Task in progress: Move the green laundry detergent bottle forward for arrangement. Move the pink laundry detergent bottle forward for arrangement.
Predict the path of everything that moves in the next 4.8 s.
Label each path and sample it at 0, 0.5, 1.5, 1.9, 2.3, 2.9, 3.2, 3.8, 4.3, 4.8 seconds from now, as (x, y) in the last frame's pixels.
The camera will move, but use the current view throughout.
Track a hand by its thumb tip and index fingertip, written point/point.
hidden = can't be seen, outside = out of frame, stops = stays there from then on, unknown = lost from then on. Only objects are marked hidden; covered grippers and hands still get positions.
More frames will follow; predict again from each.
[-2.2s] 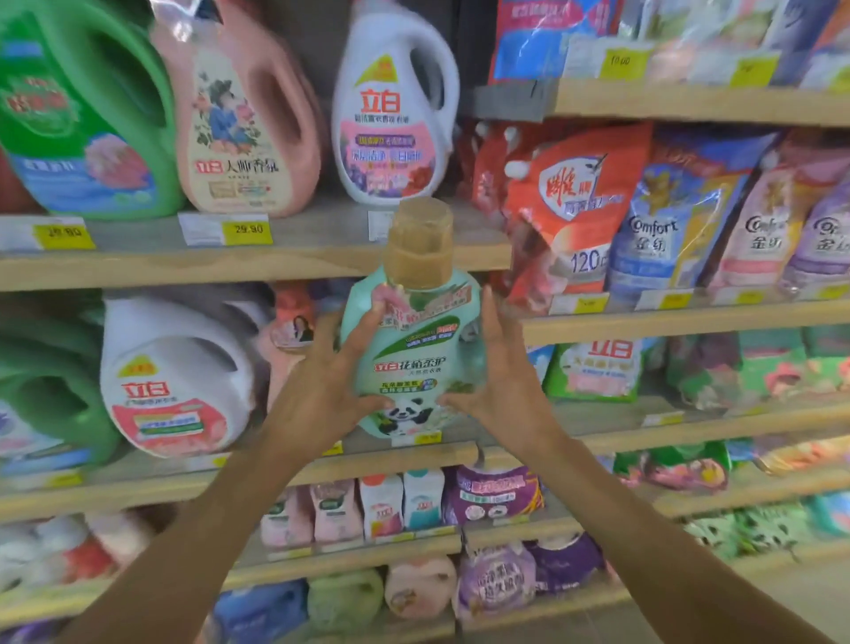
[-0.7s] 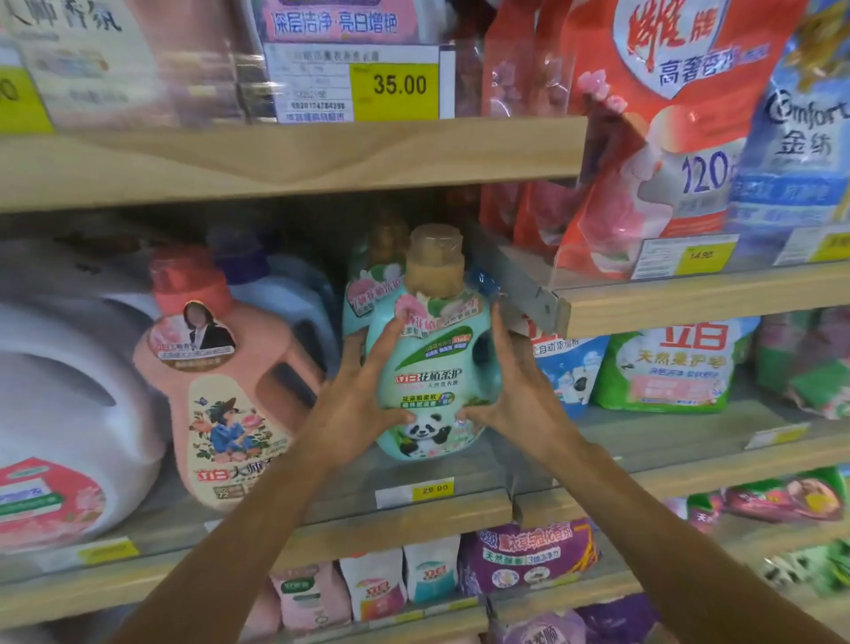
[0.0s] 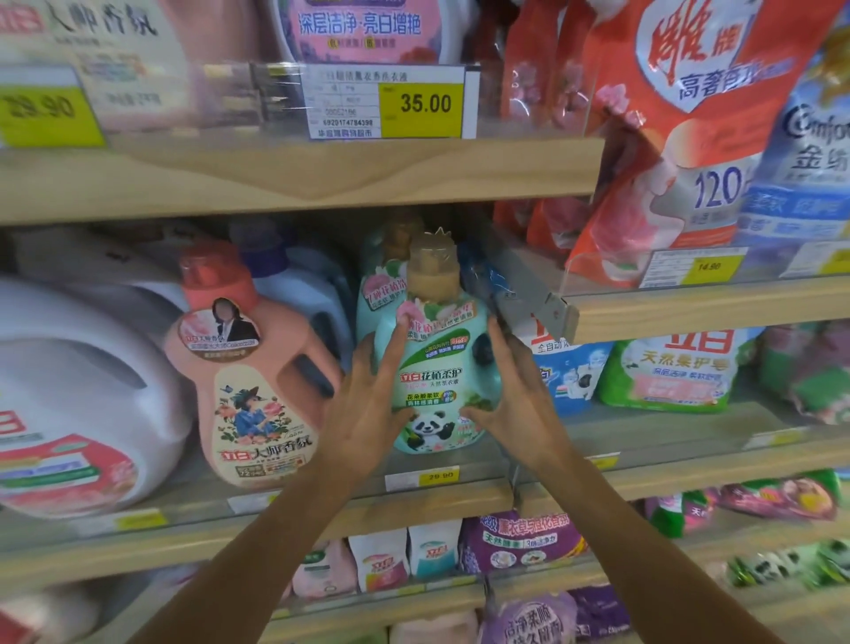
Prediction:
pink detergent bottle: (252, 382) (252, 382) (252, 382) (252, 382) (252, 382) (252, 382) (242, 384) (256, 374) (230, 390) outside
left hand: (415, 414)/(396, 317) (346, 474)/(337, 409) unknown
right hand: (462, 410)/(498, 316) (483, 444)/(482, 404) unknown

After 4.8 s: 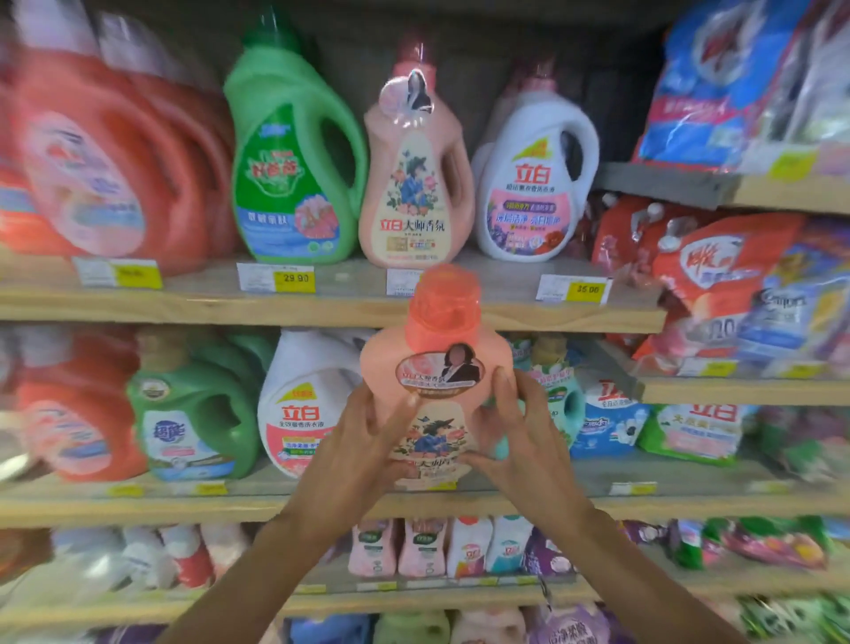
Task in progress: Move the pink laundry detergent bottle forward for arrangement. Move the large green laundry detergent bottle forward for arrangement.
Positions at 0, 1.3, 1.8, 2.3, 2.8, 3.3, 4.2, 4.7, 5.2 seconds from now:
pink detergent bottle: (436, 392) (424, 126) (417, 174) (419, 176) (423, 165) stops
left hand: (410, 491)/(413, 369) (399, 222)/(398, 67) (402, 246)/(392, 122) (406, 243)/(399, 114) (364, 202)/(348, 195) (70, 288)/(37, 301) unknown
right hand: (458, 465)/(492, 355) (446, 195)/(494, 35) (442, 234)/(470, 103) (442, 236)/(473, 112) (472, 215)/(475, 213) (328, 323)/(375, 322) unknown

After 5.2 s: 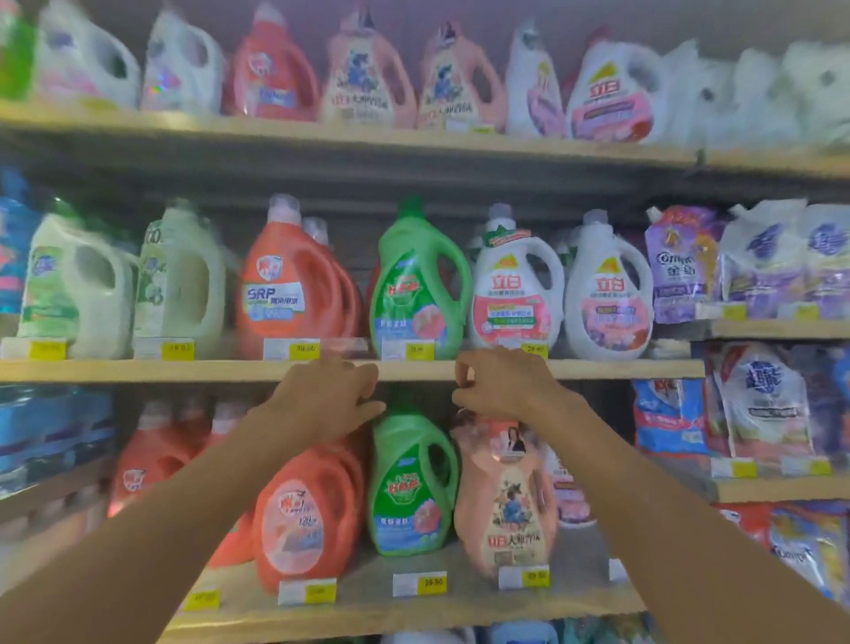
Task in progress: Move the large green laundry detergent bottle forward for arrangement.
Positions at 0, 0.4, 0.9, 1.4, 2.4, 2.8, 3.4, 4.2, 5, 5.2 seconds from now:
large green detergent bottle: (418, 288) (418, 288) (417, 289) (417, 287) (404, 267) (405, 243) (414, 223) (382, 277) (393, 411) (395, 420)
left hand: (384, 402)/(362, 391) (384, 323)/(367, 315) (398, 319)/(398, 246) (400, 319)/(393, 245) (403, 320)/(368, 234) (406, 298)/(370, 209) (414, 287)/(369, 185) (393, 353)/(328, 248) (398, 485)/(349, 392) (401, 492)/(352, 403)
right hand: (454, 393)/(464, 382) (461, 318)/(466, 307) (431, 287)/(438, 236) (433, 311)/(443, 233) (429, 309)/(432, 218) (434, 289)/(441, 194) (447, 280)/(461, 168) (425, 344)/(432, 222) (435, 468)/(437, 373) (438, 479)/(439, 389)

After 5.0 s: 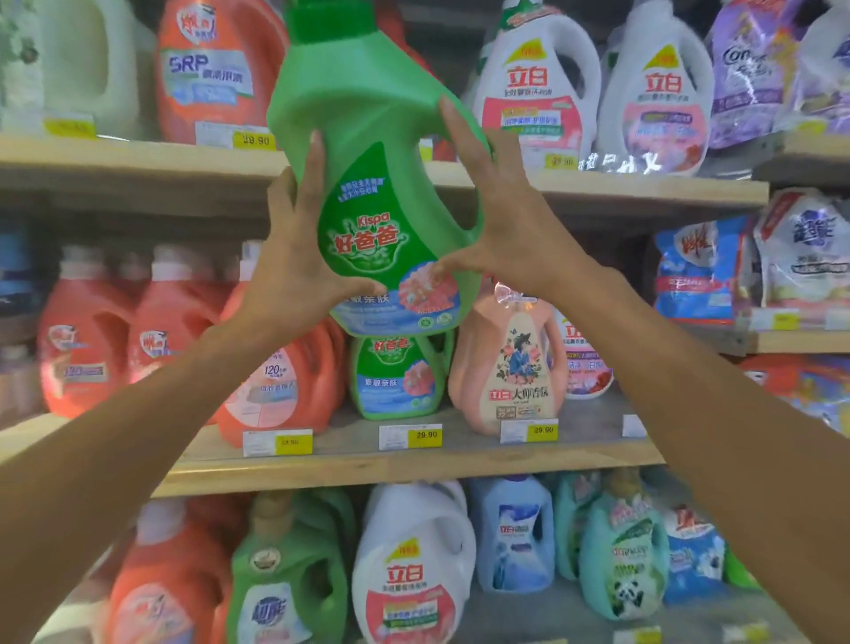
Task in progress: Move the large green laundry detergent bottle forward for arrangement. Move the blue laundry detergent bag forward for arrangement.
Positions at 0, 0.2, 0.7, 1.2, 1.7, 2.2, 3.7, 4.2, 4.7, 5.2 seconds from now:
large green detergent bottle: (379, 186) (381, 210) (389, 279) (388, 308) (397, 315) (395, 341) stops
left hand: (386, 295)/(310, 137) (390, 314)/(319, 176) (394, 359)/(344, 245) (387, 382)/(348, 284) (391, 387)/(369, 283) (389, 397)/(374, 293) (679, 349)/(647, 309) outside outside outside
right hand: (436, 273)/(446, 105) (440, 295)/(446, 147) (437, 345)/(444, 232) (425, 368)/(434, 271) (428, 374)/(449, 275) (424, 383)/(438, 286) (831, 360)/(808, 335) outside outside outside

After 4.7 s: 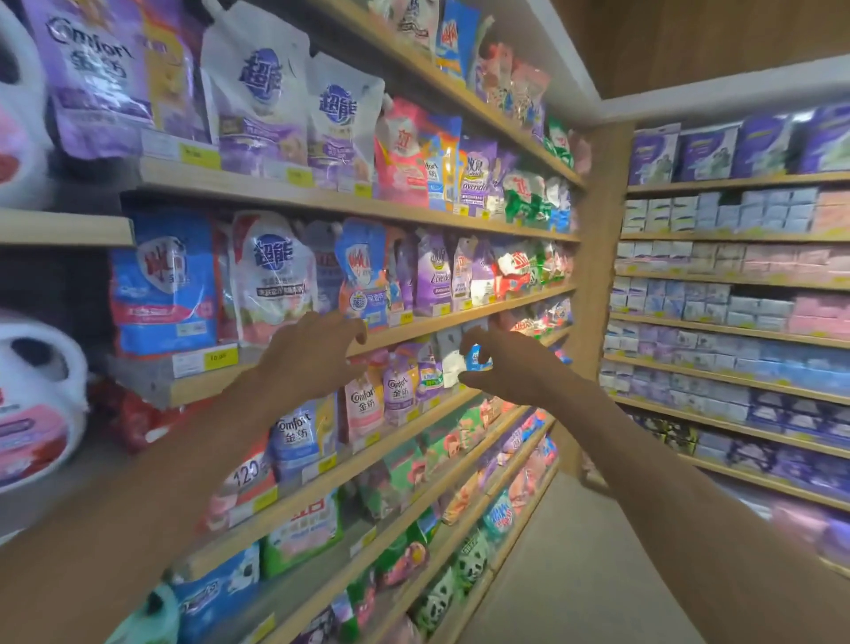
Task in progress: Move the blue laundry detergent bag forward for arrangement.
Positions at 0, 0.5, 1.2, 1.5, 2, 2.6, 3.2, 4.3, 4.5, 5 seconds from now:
blue detergent pouch with red border: (361, 275) (361, 275) (361, 275) (361, 275) (365, 273) (369, 269) (367, 234) (254, 236) (240, 243) (222, 265)
left hand: (369, 364)/(362, 341) (376, 337)/(370, 320) (349, 310)/(339, 299) (356, 297)/(348, 283) (372, 311)/(363, 268) (369, 305)/(380, 259) (358, 284)/(379, 231) (242, 297)/(263, 225) (228, 305)/(244, 234) (209, 323)/(215, 253)
right hand: (458, 375)/(463, 353) (447, 340)/(451, 329) (404, 312)/(400, 301) (400, 298)/(398, 286) (383, 302)/(377, 258) (380, 303)/(380, 264) (376, 281)/(386, 233) (274, 294)/(281, 237) (261, 301)/(267, 244) (243, 316)/(246, 261)

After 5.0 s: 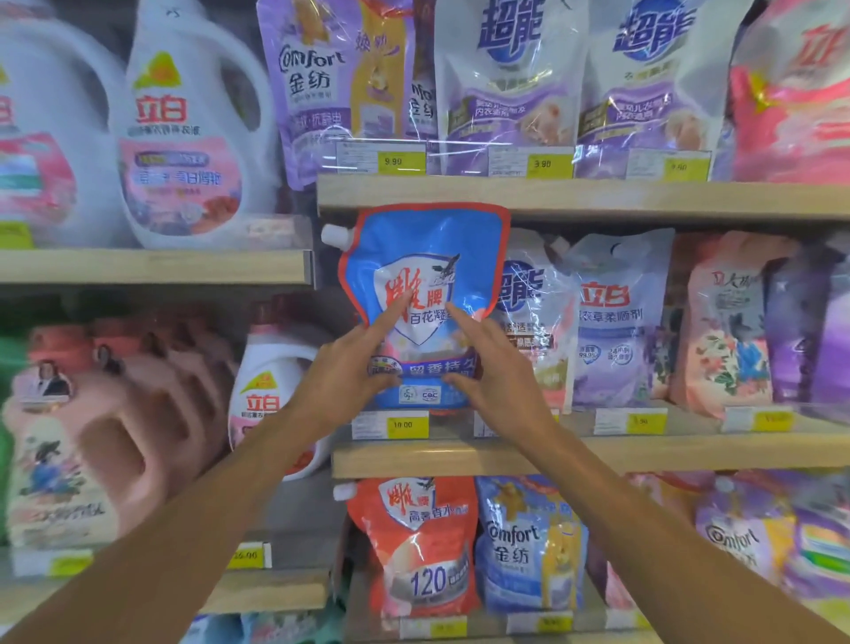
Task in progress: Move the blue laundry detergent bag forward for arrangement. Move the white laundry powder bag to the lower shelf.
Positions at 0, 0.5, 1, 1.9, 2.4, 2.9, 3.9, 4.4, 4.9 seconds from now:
blue detergent pouch with red border: (425, 305) (416, 320) (412, 320) (413, 325) (413, 325) (413, 325) (413, 325) hidden hidden
left hand: (400, 379)/(405, 292) (394, 389)/(400, 297) (385, 383)/(384, 324) outside outside outside outside outside outside
right hand: (442, 376)/(451, 302) (433, 383)/(441, 311) (445, 384)/(449, 347) outside outside outside outside outside outside

